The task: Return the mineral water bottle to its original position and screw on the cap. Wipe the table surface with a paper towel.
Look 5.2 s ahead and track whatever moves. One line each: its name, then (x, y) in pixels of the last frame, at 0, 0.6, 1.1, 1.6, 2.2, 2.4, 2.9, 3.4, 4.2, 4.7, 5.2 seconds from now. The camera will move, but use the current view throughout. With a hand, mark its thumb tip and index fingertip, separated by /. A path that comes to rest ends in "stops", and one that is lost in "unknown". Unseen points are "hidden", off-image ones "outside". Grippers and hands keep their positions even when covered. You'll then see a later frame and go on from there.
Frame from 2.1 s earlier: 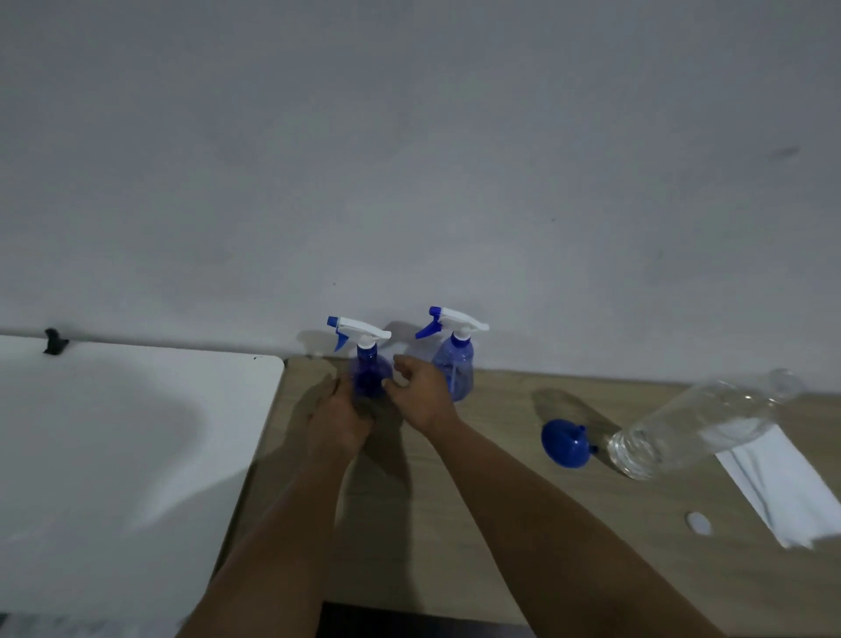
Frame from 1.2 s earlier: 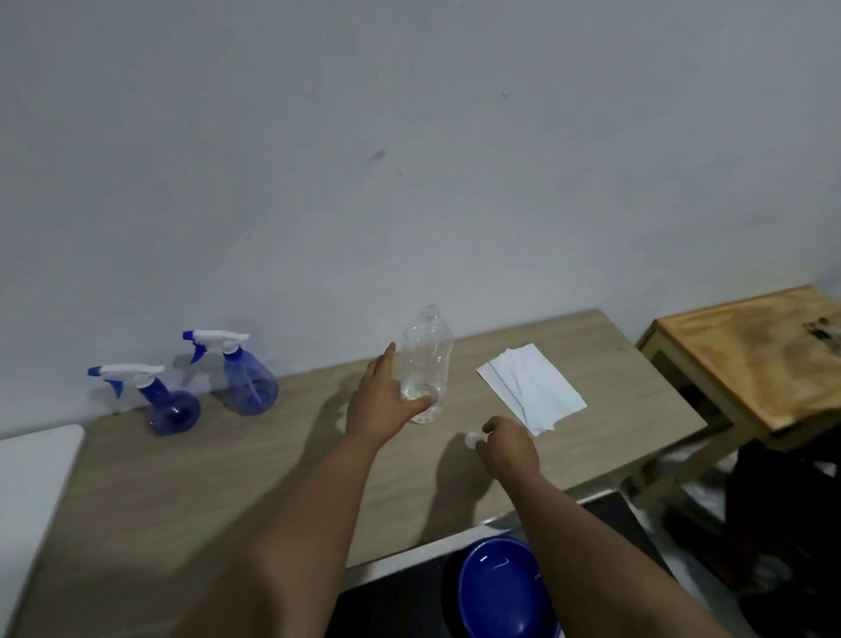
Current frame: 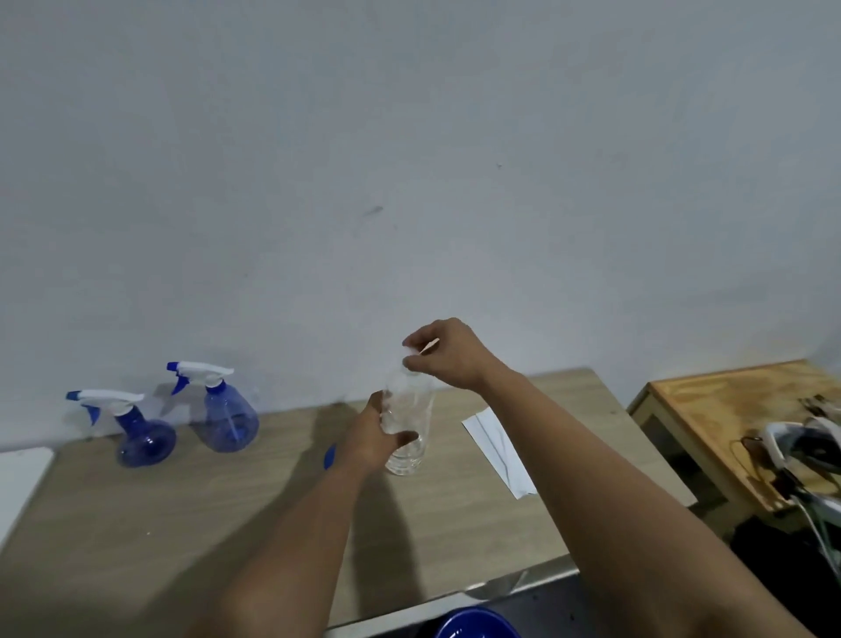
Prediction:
clear plastic water bottle: (409, 414) (411, 418) (404, 417) (403, 416) (406, 412) (405, 416) (406, 412) (392, 364) (381, 370) stops
white bottle cap: (413, 351) (417, 362) (410, 361) (411, 365) (413, 362) (413, 370) (411, 365) (398, 310) (384, 315) stops
blue funnel: (330, 458) (330, 458) (330, 458) (330, 458) (330, 458) (353, 455) (356, 452) (344, 417) (334, 417) stops
left hand: (421, 437)/(392, 398) (420, 437)/(394, 399) (417, 438)/(391, 403) (417, 437)/(391, 402) (390, 460)/(363, 423) (368, 476)/(345, 439) (357, 466)/(346, 438) (344, 429)/(335, 409) (349, 448)/(332, 416) (451, 443)/(436, 404) (503, 461)/(485, 435)
right hand: (410, 363)/(405, 349) (403, 372)/(424, 363) (400, 373)/(402, 354) (405, 368)/(405, 356) (383, 401)/(419, 358) (381, 426)/(419, 384) (384, 439)/(412, 409) (373, 390)/(398, 364) (382, 428)/(425, 389) (517, 449)/(542, 428) (542, 455)/(550, 446)

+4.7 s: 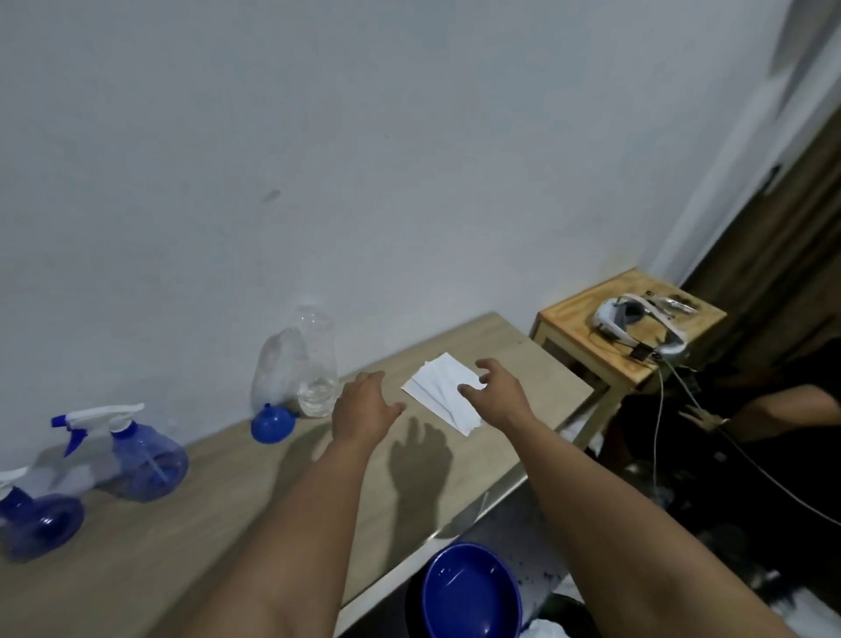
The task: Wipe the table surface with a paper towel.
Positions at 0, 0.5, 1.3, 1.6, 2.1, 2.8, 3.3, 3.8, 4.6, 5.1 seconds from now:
single white paper towel: hidden hidden (449, 387) (449, 383) (449, 388) (443, 388) (440, 381) (438, 393) (438, 389) (371, 364)
stack of white paper towels: (447, 391) (447, 391) (453, 385) (454, 385) (456, 387) (444, 394) (452, 389) (433, 391) (457, 379) (469, 378)
left hand: (404, 403)/(380, 373) (448, 407)/(427, 391) (436, 392)/(429, 384) (437, 382)/(426, 373) (438, 382)/(431, 373) (420, 376)/(418, 368) (420, 370)/(418, 364) (425, 368)/(425, 368) (422, 352)/(423, 349) (341, 329)/(337, 326)
right hand: (463, 387)/(477, 365) (479, 391)/(482, 382) (465, 389)/(463, 383) (470, 397)/(460, 390) (460, 407)/(442, 393) (475, 412)/(471, 410) (470, 410)/(474, 406) (452, 408)/(447, 408) (455, 374)/(451, 376) (400, 341)/(394, 347)

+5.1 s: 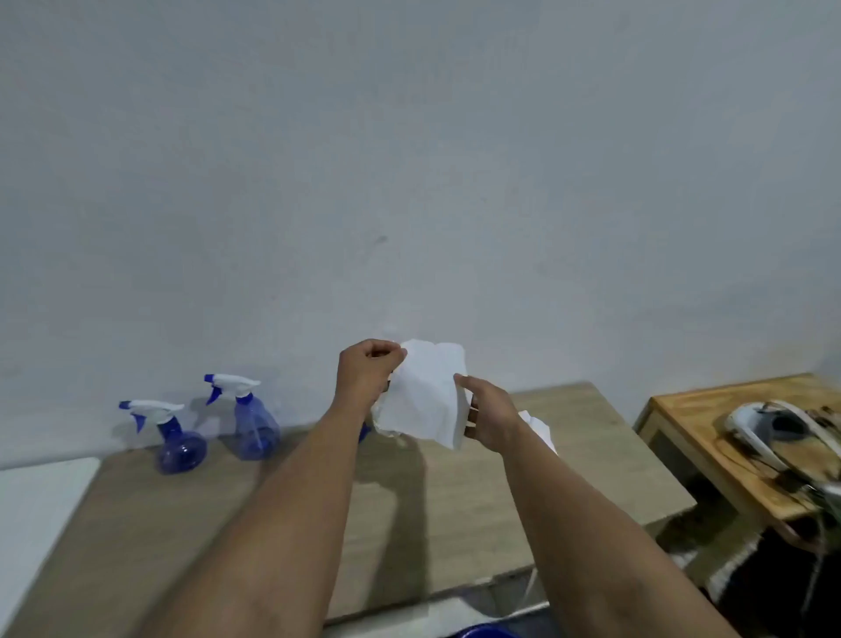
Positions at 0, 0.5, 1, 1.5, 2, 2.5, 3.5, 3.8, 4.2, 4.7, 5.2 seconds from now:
single white paper towel: (423, 392) (231, 386) (132, 410) (126, 434) (140, 442) (130, 473) (155, 519) (184, 507) (284, 487) (435, 459) (407, 513)
left hand: (402, 354)/(400, 352) (165, 380)/(160, 368) (64, 400)/(64, 364) (51, 441)/(76, 407) (57, 431)/(72, 420) (53, 465)/(69, 456) (97, 516)/(88, 499) (125, 510)/(115, 495) (182, 502)/(174, 489) (264, 488)/(251, 477) (211, 515)/(197, 508)
right hand: (454, 379)/(450, 384) (269, 373)/(287, 358) (186, 383)/(170, 374) (167, 411)/(175, 408) (179, 420)/(189, 422) (174, 447)/(180, 450) (98, 557)/(134, 508) (142, 543)/(173, 493) (247, 519)/(277, 475) (401, 474)/(429, 445) (359, 521)/(409, 502)

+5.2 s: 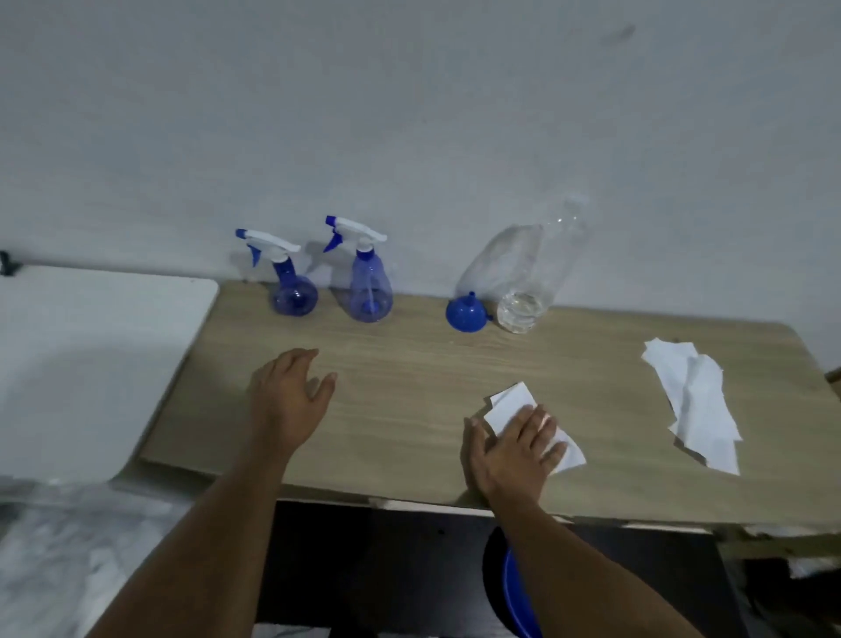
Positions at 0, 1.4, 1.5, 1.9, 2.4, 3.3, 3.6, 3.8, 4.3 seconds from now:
single white paper towel: (532, 426) (359, 492) (406, 490) (569, 490) (633, 519) outside outside outside outside
left hand: (330, 376)/(314, 362) (292, 414)/(279, 395) (328, 413)/(315, 390) (452, 433)/(433, 408) (507, 428)/(490, 401) outside/(802, 624) outside outside outside
right hand: (478, 421)/(532, 413) (318, 545)/(350, 470) (365, 542)/(397, 470) (521, 528)/(558, 462) (630, 545)/(626, 487) outside outside outside outside

